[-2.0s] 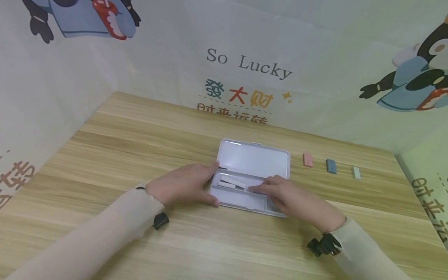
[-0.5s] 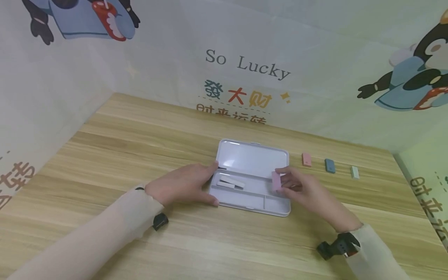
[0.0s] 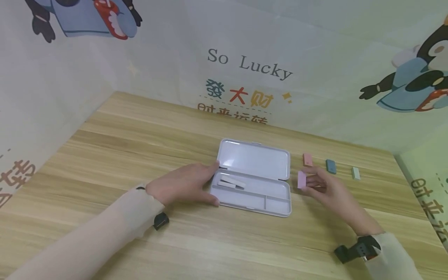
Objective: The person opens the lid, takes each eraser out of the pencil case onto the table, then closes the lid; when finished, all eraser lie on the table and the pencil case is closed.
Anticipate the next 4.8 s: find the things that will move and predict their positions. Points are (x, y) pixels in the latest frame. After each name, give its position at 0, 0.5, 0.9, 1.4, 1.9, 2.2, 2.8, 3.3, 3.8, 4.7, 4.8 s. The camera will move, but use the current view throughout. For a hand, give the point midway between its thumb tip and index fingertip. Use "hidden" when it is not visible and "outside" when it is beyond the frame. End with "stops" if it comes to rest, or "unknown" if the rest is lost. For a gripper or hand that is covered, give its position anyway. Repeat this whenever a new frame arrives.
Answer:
lilac-pink eraser: (302, 180) (311, 183) stops
right hand: (290, 177) (300, 181) (300, 181) (299, 182) (299, 182) (299, 178) (261, 174) (232, 181) (227, 178) (226, 174) (226, 173)

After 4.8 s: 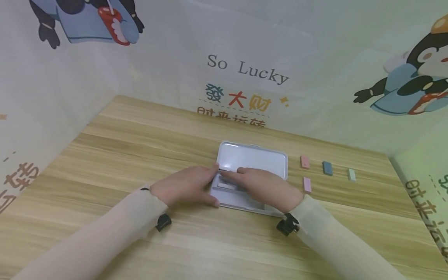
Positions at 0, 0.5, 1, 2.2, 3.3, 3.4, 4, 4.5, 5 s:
long white eraser: (230, 180) (238, 177) (250, 175) (324, 186) (333, 194) stops
right hand: (225, 175) (231, 173) (243, 174) (314, 185) (322, 193) (322, 193) (321, 192) (323, 176) (253, 177)

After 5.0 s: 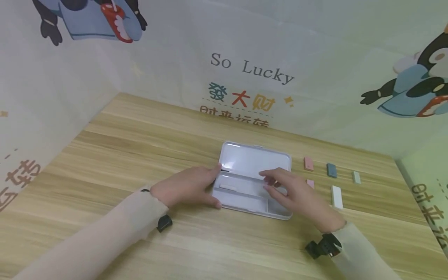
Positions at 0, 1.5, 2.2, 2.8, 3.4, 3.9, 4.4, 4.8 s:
short white eraser: (228, 185) (229, 184) (235, 181) (264, 181) (311, 186) (351, 194) (361, 203) (359, 203)
right hand: (255, 178) (225, 180) (229, 178) (258, 178) (301, 181) (338, 191) (347, 198) (346, 198)

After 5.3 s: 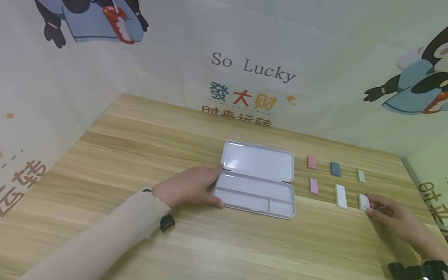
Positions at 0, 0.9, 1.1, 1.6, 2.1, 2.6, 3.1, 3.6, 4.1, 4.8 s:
white hinged pencil case: (256, 178) (256, 178) (256, 178) (256, 178) (256, 179) (256, 179) (256, 179) (257, 177) (257, 181) (256, 191)
right hand: (351, 197) (356, 186) (338, 173) (292, 157) (281, 154) (281, 154) (282, 153) (285, 151) (290, 165) (281, 189)

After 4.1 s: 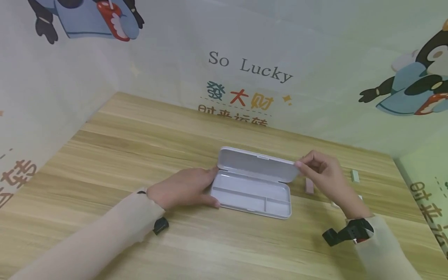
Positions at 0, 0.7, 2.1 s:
white hinged pencil case: (253, 181) (252, 191) (252, 193)
right hand: (286, 165) (277, 189) (270, 203)

